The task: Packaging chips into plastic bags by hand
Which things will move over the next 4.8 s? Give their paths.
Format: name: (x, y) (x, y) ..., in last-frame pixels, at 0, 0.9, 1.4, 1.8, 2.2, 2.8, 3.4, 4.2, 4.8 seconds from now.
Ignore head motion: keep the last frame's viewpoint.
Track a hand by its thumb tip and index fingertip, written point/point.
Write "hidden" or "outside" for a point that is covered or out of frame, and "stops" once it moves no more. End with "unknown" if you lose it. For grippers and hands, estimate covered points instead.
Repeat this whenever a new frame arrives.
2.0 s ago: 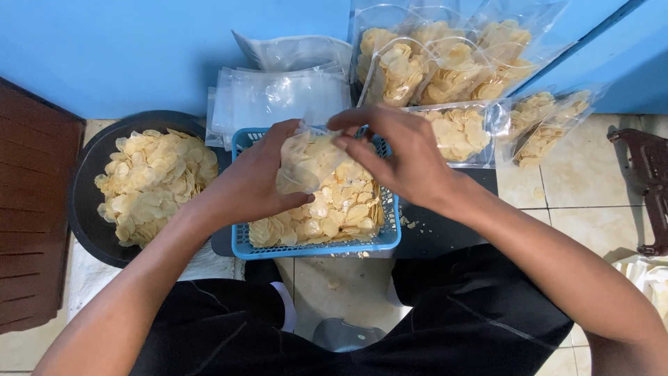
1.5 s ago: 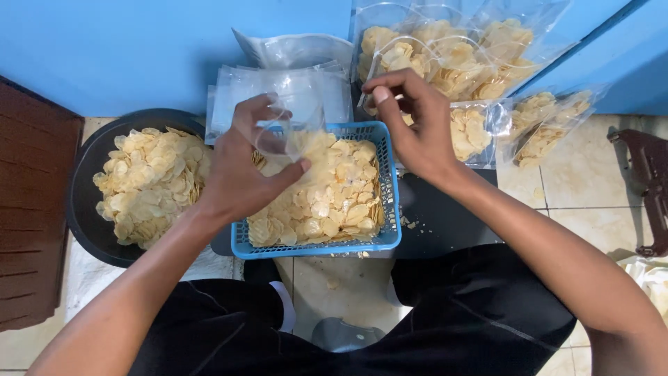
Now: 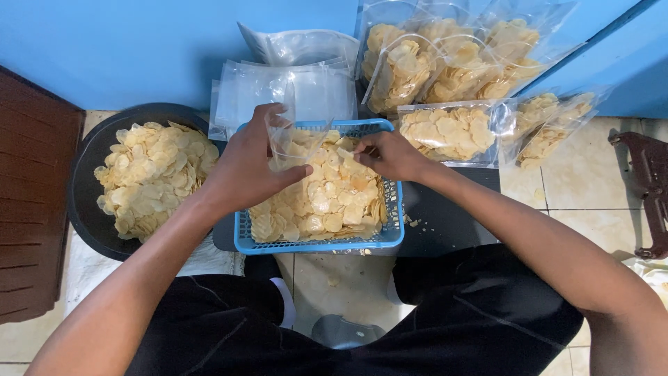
clear plastic bag: (296, 149) (297, 148) (299, 148) (299, 146) (300, 148) (301, 152) (312, 156) (264, 110) (273, 114)
left hand: (310, 169)/(285, 111) (308, 177)/(289, 104) (308, 178)/(286, 103) (306, 181)/(287, 107) (307, 180)/(290, 109) (307, 187)/(294, 110) (306, 184)/(289, 116) (286, 137)/(235, 62) (296, 149)/(255, 78)
right hand: (356, 157)/(356, 160) (375, 99)/(360, 86) (352, 178)/(347, 154) (356, 183)/(343, 161) (351, 180)/(339, 165) (362, 106)/(362, 80) (350, 132)/(337, 117) (327, 192)/(312, 199) (307, 234)/(272, 229)

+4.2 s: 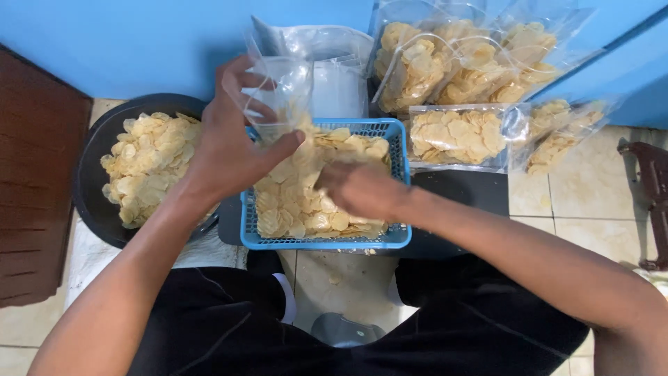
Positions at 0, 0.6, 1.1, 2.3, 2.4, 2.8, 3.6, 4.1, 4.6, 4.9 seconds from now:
clear plastic bag: (280, 104) (288, 109) (302, 123) (312, 151) (314, 150) (319, 153) (319, 154) (316, 151) (318, 152) (324, 154)
pinch of yellow chips: hidden hidden hidden (374, 136) (374, 136) (383, 104) hidden hidden hidden hidden
pinch of yellow chips: hidden hidden hidden hidden hidden hidden hidden (371, 152) (378, 125) (348, 149)
left hand: (301, 133)/(253, 55) (309, 145)/(272, 72) (313, 165)/(290, 89) (311, 186)/(307, 107) (311, 188)/(309, 109) (317, 190)/(313, 113) (319, 193)/(314, 106) (316, 190)/(313, 106) (316, 189)/(314, 106) (321, 190)/(320, 109)
right hand: (335, 190)/(320, 196) (313, 231)/(278, 225) (380, 200)/(352, 171) (379, 142)/(384, 139) (380, 140)/(383, 137) (388, 117)/(389, 109) (372, 152)/(368, 139) (377, 146)/(371, 139) (391, 117)/(382, 106) (369, 132)/(356, 128)

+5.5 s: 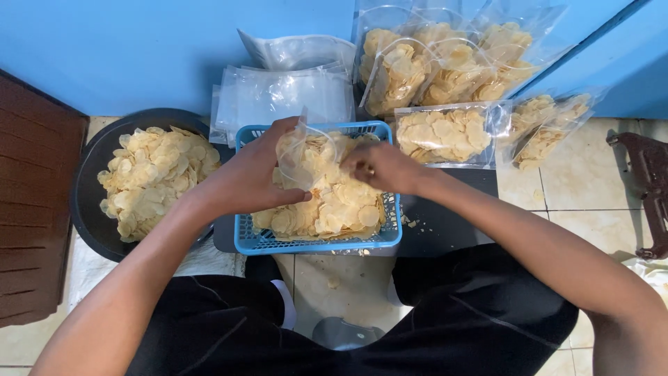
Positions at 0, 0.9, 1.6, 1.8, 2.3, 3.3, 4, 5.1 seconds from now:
pinch of yellow chips: hidden hidden hidden hidden hidden (363, 157) (323, 160) hidden
left hand: (306, 195)/(298, 116) (305, 194)/(299, 115) (308, 193)/(300, 113) (305, 195)/(300, 115) (302, 195)/(297, 116) (306, 196)/(301, 116) (309, 198)/(305, 120) (311, 179)/(279, 104)
right hand: (355, 176)/(347, 174) (373, 133)/(366, 122) (366, 118)/(356, 114) (363, 174)/(357, 168) (348, 177)/(341, 173) (367, 152)/(365, 153) (347, 143)/(326, 152) (360, 193)/(342, 174)

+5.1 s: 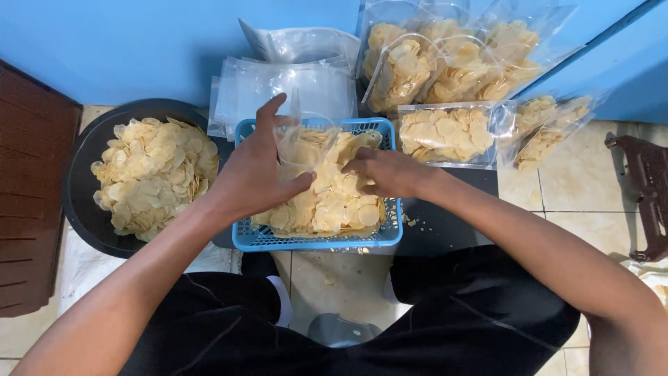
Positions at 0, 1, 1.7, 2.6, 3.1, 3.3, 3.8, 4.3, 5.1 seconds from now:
clear plastic bag: (304, 146) (304, 160) (308, 163) stops
left hand: (313, 176)/(282, 97) (300, 188)/(307, 124) (304, 198)/(307, 128) (304, 203)/(303, 127) (305, 209)/(314, 137) (305, 208)/(312, 136) (305, 203)/(312, 125) (300, 203)/(308, 127) (305, 206)/(312, 127)
right hand: (361, 190)/(342, 171) (366, 174)/(356, 165) (356, 186)/(353, 173) (364, 117)/(358, 117) (343, 156)/(329, 148) (366, 122)/(344, 116) (377, 185)/(367, 173) (376, 161)/(368, 154) (373, 123)/(365, 113)

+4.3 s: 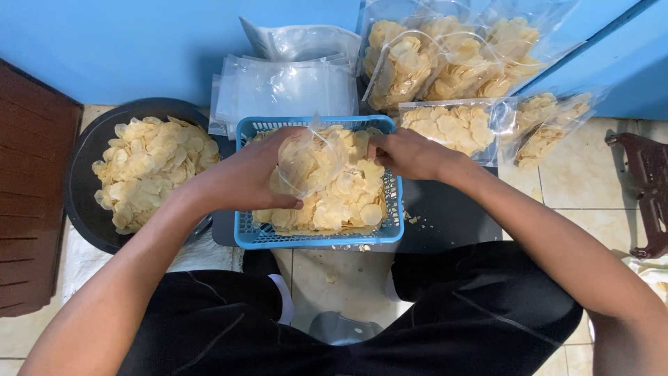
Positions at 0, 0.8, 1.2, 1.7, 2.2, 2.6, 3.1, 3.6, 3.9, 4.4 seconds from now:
clear plastic bag: (308, 162) (310, 164) (311, 166) (310, 163) (308, 163) (311, 163) (309, 163) (310, 171) (304, 186) (301, 172)
pinch of yellow chips: hidden hidden hidden hidden hidden hidden (349, 144) (317, 155) hidden hidden
left hand: (301, 200)/(309, 125) (306, 203)/(313, 125) (304, 208)/(313, 132) (305, 203)/(313, 126) (301, 201)/(309, 126) (307, 202)/(313, 127) (305, 204)/(314, 127) (304, 213)/(320, 137) (306, 220)/(318, 129) (299, 212)/(322, 141)
right hand: (376, 159)/(369, 152) (373, 120)/(365, 110) (350, 145)/(329, 142) (372, 160)/(361, 160) (377, 157)/(365, 152) (360, 184)/(348, 175) (359, 141)/(355, 144) (325, 169)/(333, 163) (305, 150)/(320, 167) (322, 149)/(311, 136)

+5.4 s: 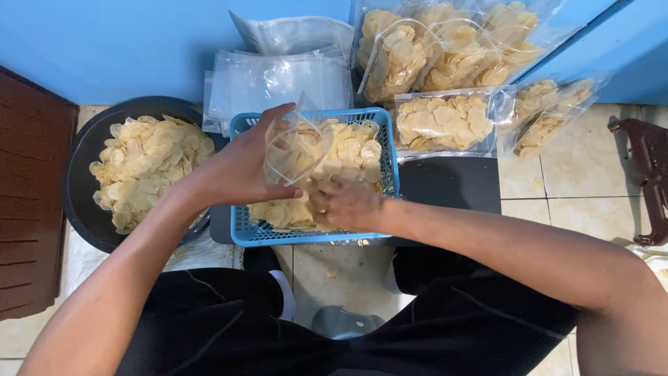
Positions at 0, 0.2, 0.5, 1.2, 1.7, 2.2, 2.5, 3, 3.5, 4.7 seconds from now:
clear plastic bag: (295, 149) (292, 150) (290, 151) (295, 152) (300, 154) (301, 157) (301, 161) (300, 164) (289, 189) (335, 172)
pinch of yellow chips: hidden hidden hidden hidden hidden (359, 170) (366, 110) hidden hidden hidden
left hand: (302, 196)/(294, 102) (299, 198)/(288, 106) (297, 194)/(288, 104) (306, 197)/(304, 112) (312, 198)/(310, 111) (304, 201)/(303, 118) (301, 205)/(306, 117) (315, 204)/(314, 119) (270, 215)/(312, 165) (346, 221)/(326, 117)
right hand: (340, 216)/(316, 214) (348, 189)/(318, 189) (355, 170)/(351, 158) (362, 180)/(360, 168) (359, 197)/(354, 192) (361, 173)/(357, 169) (361, 119)/(365, 103) (321, 140)/(311, 130) (320, 171)/(330, 173) (344, 171)/(339, 159)

